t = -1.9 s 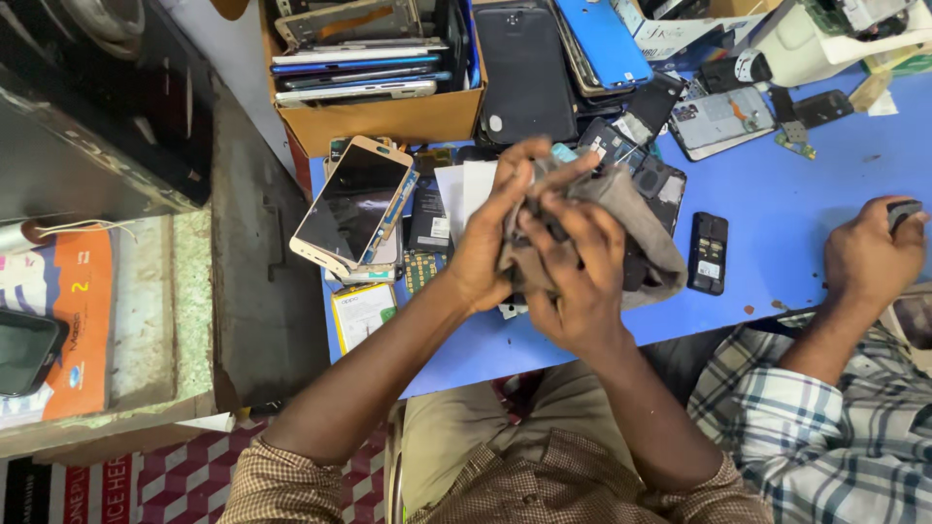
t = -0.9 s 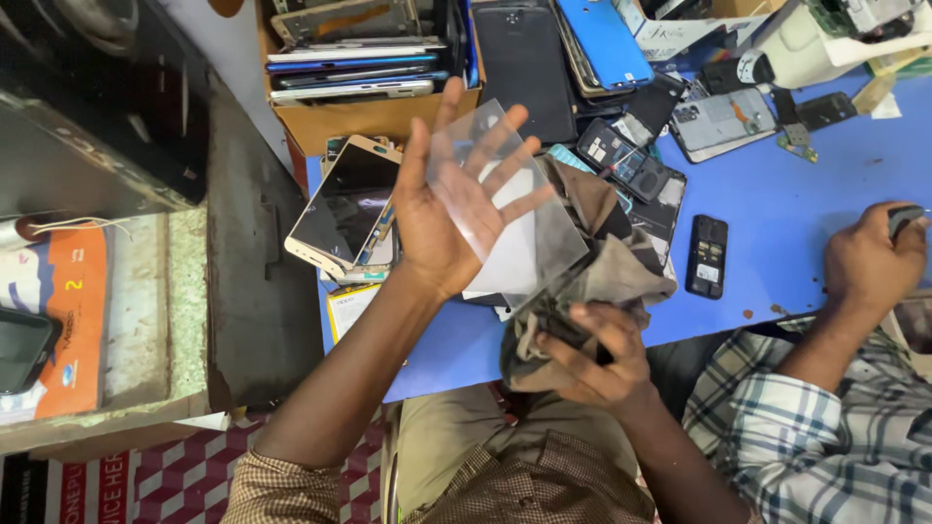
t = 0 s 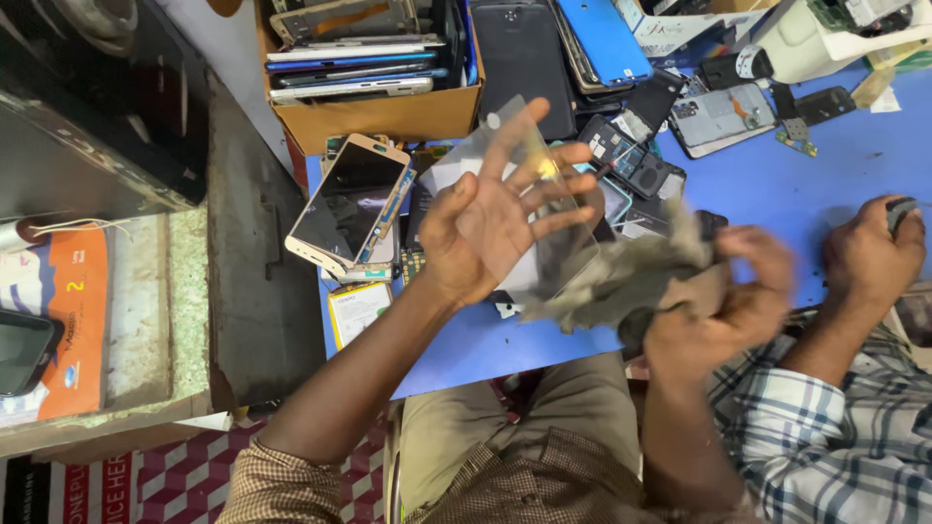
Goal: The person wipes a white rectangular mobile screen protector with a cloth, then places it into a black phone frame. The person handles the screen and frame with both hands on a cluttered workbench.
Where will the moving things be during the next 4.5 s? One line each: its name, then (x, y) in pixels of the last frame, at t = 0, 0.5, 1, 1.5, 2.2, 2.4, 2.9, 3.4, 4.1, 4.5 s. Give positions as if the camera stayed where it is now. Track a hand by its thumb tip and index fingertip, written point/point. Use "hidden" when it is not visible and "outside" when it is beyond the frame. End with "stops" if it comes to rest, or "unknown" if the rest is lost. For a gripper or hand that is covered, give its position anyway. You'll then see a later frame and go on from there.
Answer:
grey-brown cloth: (633, 277) (578, 202) (566, 211) (569, 250) (569, 223) (575, 276) (571, 266) (571, 236) (570, 264) (568, 260)
clear plastic screen sheet: (513, 204) (537, 205) (561, 207) (585, 208) (556, 215) (548, 217) (566, 207) (559, 212) (549, 219) (568, 210)
left hand: (469, 182)/(540, 110) (464, 164)/(564, 153) (488, 169)/(591, 165) (494, 180)/(601, 160) (492, 177)/(590, 159) (452, 161)/(571, 138) (474, 161)/(585, 146) (485, 167)/(592, 159) (477, 166)/(583, 149) (496, 169)/(599, 163)
right hand: (686, 262)/(723, 246) (546, 232)/(525, 183) (561, 251)/(546, 220) (560, 290)/(562, 260) (574, 268)/(577, 211) (527, 339)/(519, 292) (532, 316)/(531, 268) (551, 287)/(552, 233) (545, 285)/(557, 251) (537, 280)/(539, 239)

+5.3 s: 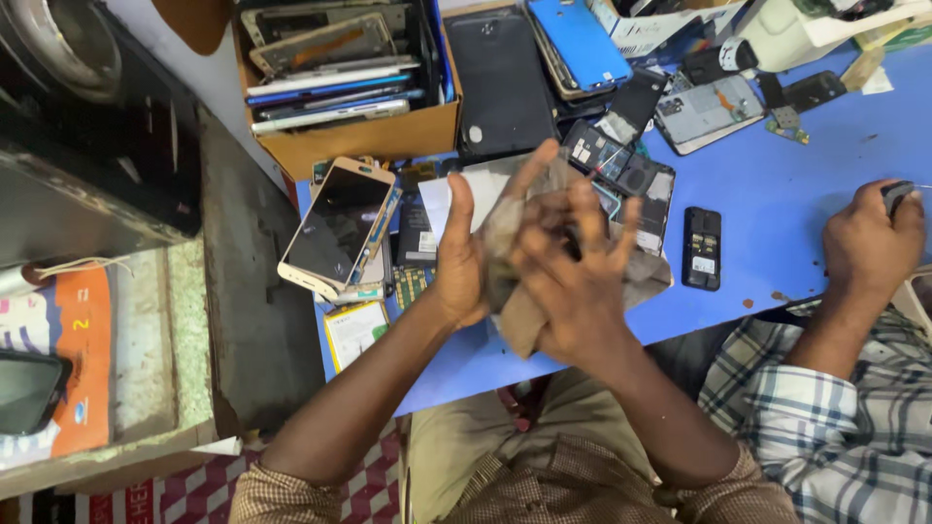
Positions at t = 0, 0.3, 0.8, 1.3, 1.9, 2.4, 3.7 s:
grey-brown cloth: (553, 255) (558, 252) (555, 240) (555, 241) (554, 243) (558, 264) (700, 186)
clear plastic screen sheet: (532, 204) (522, 206) (515, 210) (508, 204) (514, 213) (478, 186) (479, 210)
left hand: (445, 174)/(558, 150) (440, 169)/(548, 136) (444, 179)/(539, 136) (423, 176)/(524, 128) (442, 181)/(538, 138) (398, 168)/(501, 110) (450, 184)/(489, 113)
right hand: (528, 280)/(520, 240) (517, 293)/(519, 250) (528, 273)/(543, 215) (531, 257)/(545, 201) (531, 262)/(550, 204) (536, 290)/(542, 249) (789, 138)/(791, 119)

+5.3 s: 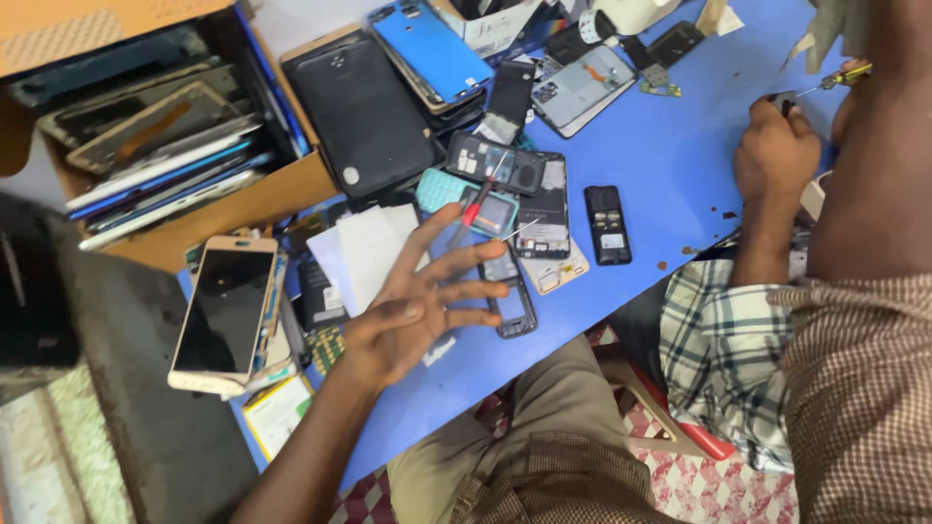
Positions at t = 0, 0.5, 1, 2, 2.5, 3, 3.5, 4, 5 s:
grey-brown cloth: hidden (770, 43) (848, 103) stops
clear plastic screen sheet: (444, 277) (389, 319) (332, 342) (499, 231) (555, 248) (604, 230) (583, 237) (544, 233) (502, 255)
stack of white screen sheets: (371, 259) (371, 259) (371, 259) (371, 259) (473, 249) (498, 243) (493, 209) (490, 215) (480, 244)
left hand: (419, 309)/(455, 206) (362, 350)/(402, 245) (326, 363)/(330, 245) (385, 219)/(439, 119) (457, 207)/(423, 160) (450, 209)/(448, 151) (445, 203)/(410, 139) (449, 208)/(411, 154) (507, 258)/(481, 157)

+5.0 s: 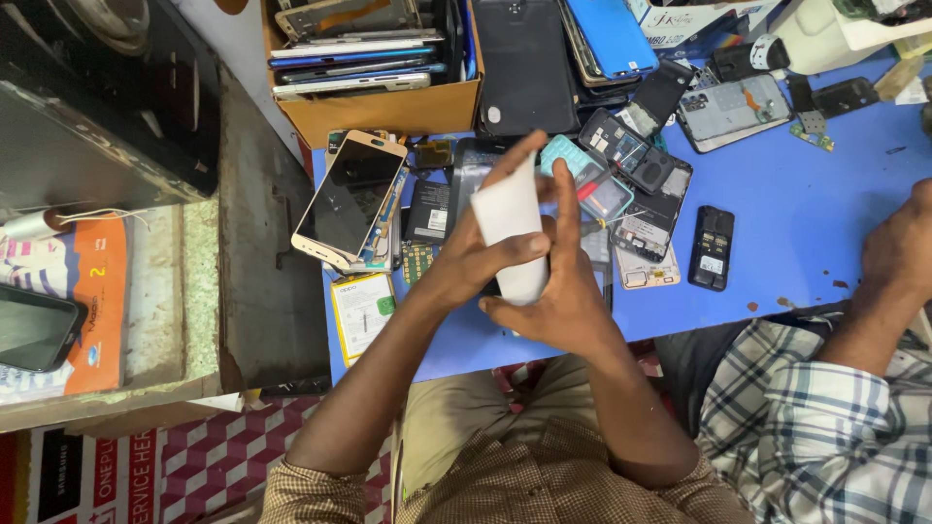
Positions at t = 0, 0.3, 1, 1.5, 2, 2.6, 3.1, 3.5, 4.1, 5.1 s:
clear plastic screen sheet: (532, 240) hidden hidden hidden hidden (486, 232) hidden hidden hidden (584, 200)
stack of white screen sheets: (513, 230) (487, 229) (471, 232) (470, 234) (474, 233) (474, 227) (474, 220) (475, 221) (485, 199) (447, 190)
left hand: (537, 246)/(523, 132) (471, 207)/(466, 105) (429, 187)/(459, 113) (382, 156)/(454, 110) (389, 159)/(452, 111) (417, 163)/(456, 108) (445, 192)/(443, 105) (446, 193)/(451, 108) (500, 204)/(522, 165) (424, 185)/(474, 140)
right hand: (490, 302)/(572, 170) (492, 354)/(577, 201) (458, 360)/(485, 311) (493, 322)/(485, 319) (503, 322)/(496, 317) (501, 319)/(499, 313) (472, 315)/(557, 204) (477, 319)/(560, 203) (487, 299)/(579, 188) (624, 242)/(655, 200)

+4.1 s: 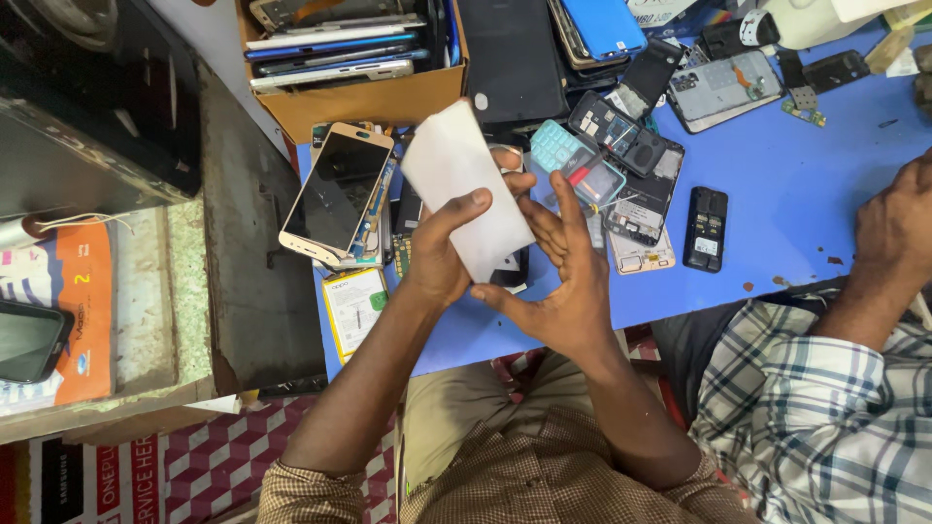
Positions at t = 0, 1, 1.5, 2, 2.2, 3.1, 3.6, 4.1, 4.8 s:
clear plastic screen sheet: hidden (570, 185) (580, 216) (543, 278) (539, 279) (522, 269) (527, 276) (534, 276) hidden
stack of white screen sheets: (466, 189) (426, 182) (479, 201) (506, 213) (504, 221) (519, 255) (532, 272) stops
left hand: (480, 193)/(502, 152) (401, 177)/(451, 128) (442, 192)/(478, 113) (485, 208)/(540, 161) (481, 218)/(536, 151) (480, 202)/(510, 152) (469, 185)/(491, 190) (494, 196)/(501, 203) (501, 190)/(514, 188)
right hand: (473, 291)/(560, 173) (612, 227)/(641, 182) (625, 266)/(622, 235) (592, 282)/(592, 245) (592, 276)/(593, 246) (547, 327)/(573, 260) (549, 381)/(589, 267) (531, 365)/(595, 259) (507, 369)/(568, 264)

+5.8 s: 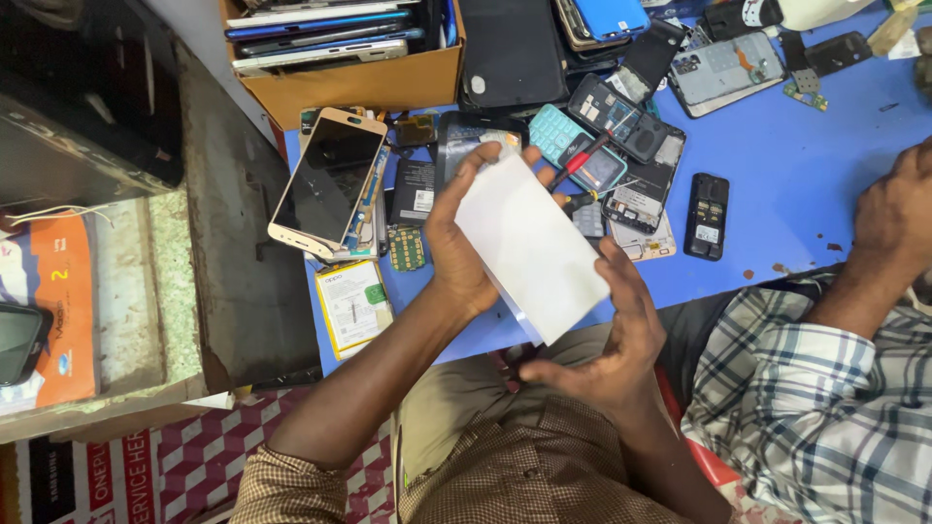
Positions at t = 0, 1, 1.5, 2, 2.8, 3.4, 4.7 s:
stack of white screen sheets: (530, 247) (550, 261) (556, 261) (526, 264) (486, 274) (422, 328) (396, 333)
black phone frame: (469, 148) (469, 148) (469, 148) (469, 148) (469, 148) (469, 148) (507, 167)
left hand: (462, 166)/(499, 150) (453, 217)/(490, 171) (477, 229)/(484, 164) (484, 228)/(458, 171) (455, 287)/(479, 208) (410, 321)/(416, 259) (369, 322)/(391, 264)
right hand: (521, 369)/(601, 254) (554, 343)/(672, 260) (571, 335)/(667, 249) (551, 349)/(624, 245) (527, 356)/(599, 254) (502, 424)/(547, 284) (607, 197)/(615, 184)

